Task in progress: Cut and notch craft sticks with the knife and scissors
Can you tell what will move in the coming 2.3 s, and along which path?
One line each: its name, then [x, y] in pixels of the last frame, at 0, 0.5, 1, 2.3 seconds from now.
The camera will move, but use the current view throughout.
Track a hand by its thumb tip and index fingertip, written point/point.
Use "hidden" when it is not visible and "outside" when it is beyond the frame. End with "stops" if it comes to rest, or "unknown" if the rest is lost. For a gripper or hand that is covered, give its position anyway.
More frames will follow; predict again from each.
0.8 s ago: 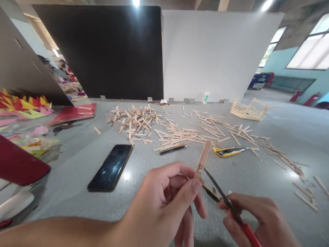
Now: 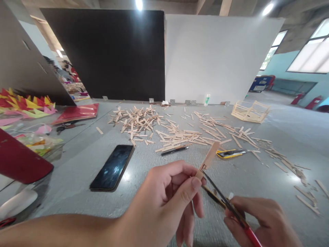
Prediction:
notched wooden craft stick: [207, 163] [205, 162] [195, 157] [198, 157]
left hand: [208, 174]/[202, 190] [210, 175]/[201, 192] [192, 170]/[189, 185] [203, 169]/[195, 188]
right hand: [220, 214]/[232, 227] [219, 211]/[235, 229] [219, 207]/[237, 234] [217, 209]/[241, 229]

